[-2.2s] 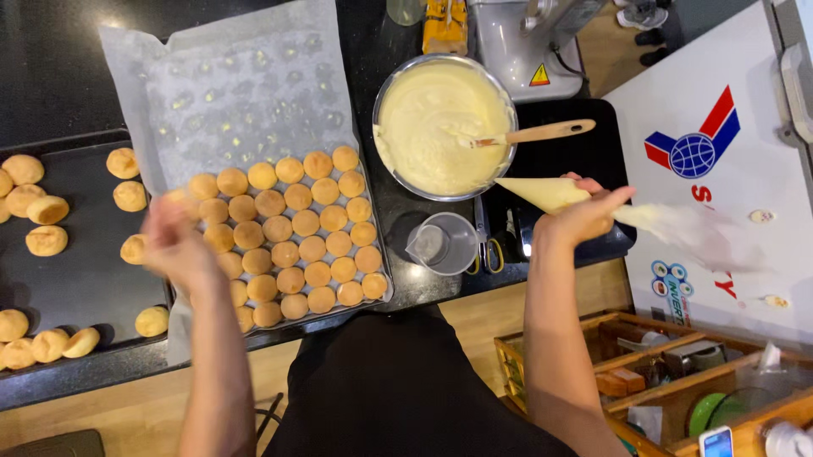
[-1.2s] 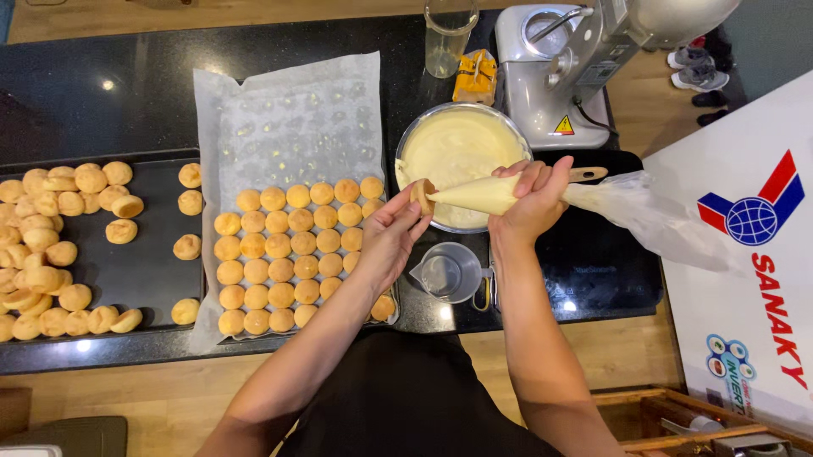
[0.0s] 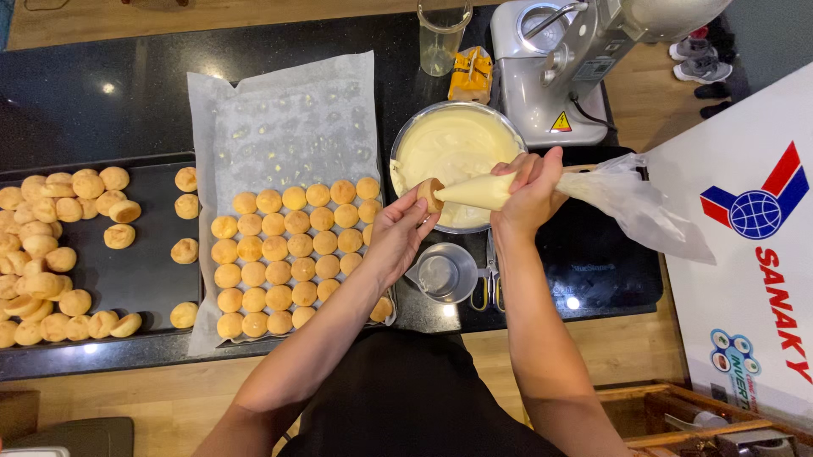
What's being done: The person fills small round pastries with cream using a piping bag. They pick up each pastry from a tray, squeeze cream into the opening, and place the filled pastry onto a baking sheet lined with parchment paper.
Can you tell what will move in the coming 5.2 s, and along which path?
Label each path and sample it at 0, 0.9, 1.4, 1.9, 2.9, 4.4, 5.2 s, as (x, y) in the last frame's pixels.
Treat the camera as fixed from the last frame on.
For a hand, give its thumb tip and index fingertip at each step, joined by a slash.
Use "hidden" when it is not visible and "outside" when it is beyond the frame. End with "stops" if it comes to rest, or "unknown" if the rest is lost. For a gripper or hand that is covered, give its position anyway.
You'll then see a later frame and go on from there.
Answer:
piping bag of cream: (553, 189) (570, 211) (571, 212) (585, 243) (567, 245) (579, 232) (589, 234)
small round pastry: (431, 194) (450, 193) (452, 196) (433, 178) (369, 190) hidden hidden
left hand: (421, 201)/(430, 184) (463, 205)/(451, 175) (462, 214)/(448, 159) (436, 185)/(437, 172) (370, 196)/(365, 181) (272, 121)/(320, 105) (374, 109)/(380, 103)
right hand: (560, 147)/(533, 188) (586, 186)/(561, 205) (589, 187)/(555, 205) (605, 216)/(568, 236) (599, 226)/(574, 232) (599, 207)/(569, 229) (609, 208)/(580, 234)

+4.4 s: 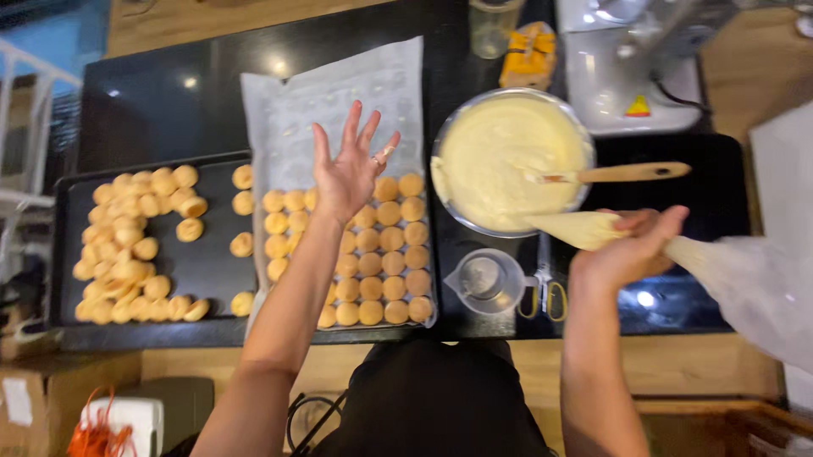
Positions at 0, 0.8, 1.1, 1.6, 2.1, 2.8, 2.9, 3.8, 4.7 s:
piping bag of cream: (654, 241) (667, 245) (663, 245) (666, 242) (663, 240) (666, 246) (667, 244) (608, 197) (562, 208)
left hand: (311, 126)/(361, 102) (417, 103)/(424, 92) (469, 113)/(449, 89) (370, 94)/(411, 102) (387, 99)/(440, 106) (405, 132)/(430, 128) (370, 125)/(414, 116) (268, 227)/(264, 206) (269, 223)/(254, 196)
right hand: (683, 214)/(642, 236) (696, 216)/(655, 244) (693, 216)/(650, 242) (697, 216)/(658, 237) (693, 211)/(655, 234) (695, 214)/(660, 234) (695, 213)/(662, 232) (643, 177)/(614, 205) (600, 187)/(573, 216)

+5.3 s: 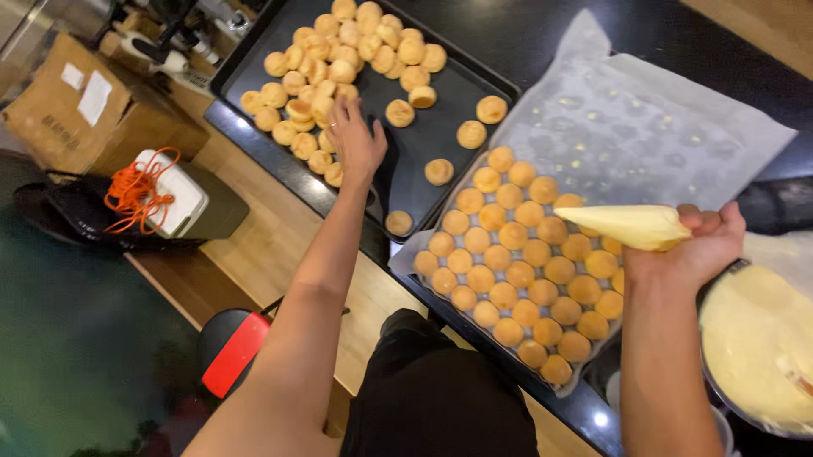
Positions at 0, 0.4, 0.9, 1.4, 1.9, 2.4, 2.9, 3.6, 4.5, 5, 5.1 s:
piping bag of cream: (686, 231) (603, 175) (578, 162) (569, 161) (574, 172) (621, 215) (607, 204) (589, 198) (618, 241) (628, 256) (625, 258)
pile of small round pastries: (333, 79) (320, 78) (346, 91) (389, 108) (385, 118) (409, 121) (410, 117) (407, 107) (382, 119) stops
left hand: (377, 123)/(355, 97) (356, 101)/(327, 78) (272, 86)/(249, 71) (322, 37)/(288, 24) (347, 67)/(331, 54) (382, 14)/outside (385, 34)/(387, 25) (394, 6)/outside (432, 260)/(443, 243) (387, 180)/(380, 166) (392, 178)/(383, 160)
right hand: (732, 215)/(702, 240) (634, 146)/(614, 170) (606, 133)/(584, 163) (604, 130)/(579, 155) (604, 143)/(580, 170) (662, 192)/(643, 201) (646, 182)/(623, 202) (620, 177)/(602, 188) (650, 213)/(626, 221) (654, 231)/(626, 256) (649, 233)/(622, 259)

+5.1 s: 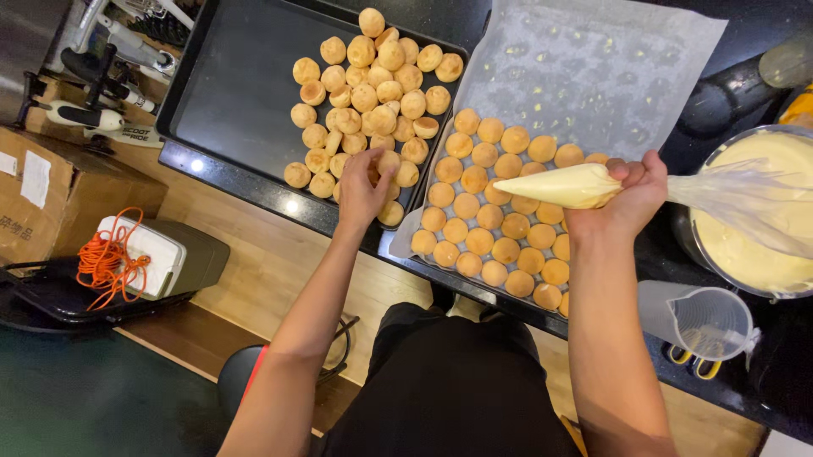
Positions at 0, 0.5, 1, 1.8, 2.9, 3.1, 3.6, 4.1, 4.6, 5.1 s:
piping bag of cream: (638, 187) (696, 213) outside outside outside outside outside outside outside outside
small round pastry: (387, 161) (398, 164) (629, 217) (732, 243) (750, 248) (749, 248) (735, 247) (703, 230) (616, 149) (640, 161)
left hand: (392, 168)/(379, 152) (402, 160)/(395, 152) (612, 213)/(621, 190) (717, 248)/(723, 220) (737, 249)/(740, 225) (736, 250)/(740, 227) (725, 255)/(728, 225) (688, 223)/(695, 217) (621, 154)/(615, 135) (589, 155)/(579, 132)
right hand: (654, 157)/(635, 188) (727, 184)/(692, 213) outside outside outside outside outside outside outside outside

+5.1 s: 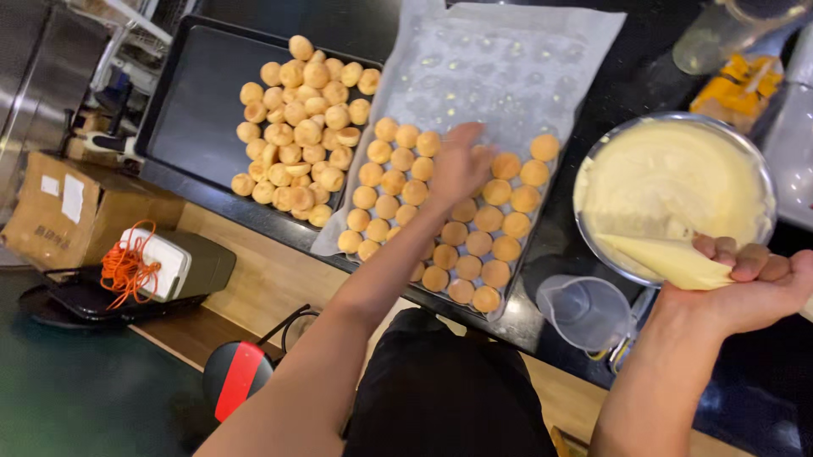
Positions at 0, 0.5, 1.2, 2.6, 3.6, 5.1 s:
piping bag of cream: (724, 269) (661, 221) (664, 225) (690, 260) (754, 280) (751, 161)
small round pastry: hidden (343, 182) (481, 192) (546, 213) (571, 217) (529, 157)
left hand: (490, 150)/(479, 130) (342, 185)/(342, 177) (476, 198)/(487, 179) (529, 202)/(559, 207) (562, 218)/(577, 204) outside
right hand: outside/(762, 288) (722, 191)/(685, 223) (689, 190)/(639, 217) (729, 211)/(672, 244) (802, 249)/(735, 270) (758, 189)/(741, 179)

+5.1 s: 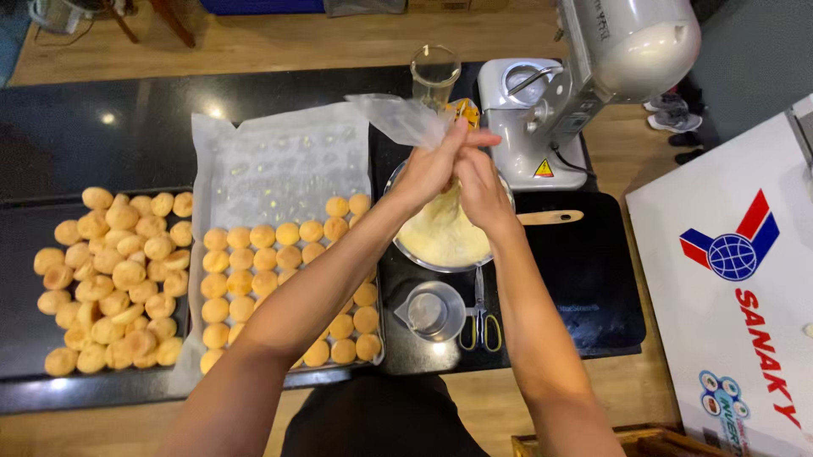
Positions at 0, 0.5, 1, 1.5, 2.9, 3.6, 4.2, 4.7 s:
piping bag of cream: (438, 152) (466, 172) (500, 186) (499, 187) (527, 246) (531, 236) (535, 223) (536, 224)
small round pastry: hidden hidden hidden (165, 306) (397, 237) (404, 240) (410, 237) (413, 237)
left hand: (456, 125)/(485, 145) (556, 168)/(551, 143) (236, 250)/(230, 241) (186, 303)/(176, 304) (381, 244)/(392, 223) (397, 251)/(401, 227) (408, 245)/(407, 224) (412, 247)/(409, 224)
right hand: (454, 167)/(446, 165) (500, 149)/(522, 150) (518, 168)/(507, 170) (535, 165)/(519, 171) (514, 212)/(480, 245) (498, 202)/(481, 236) (501, 196)/(486, 230) (503, 197)/(489, 232)

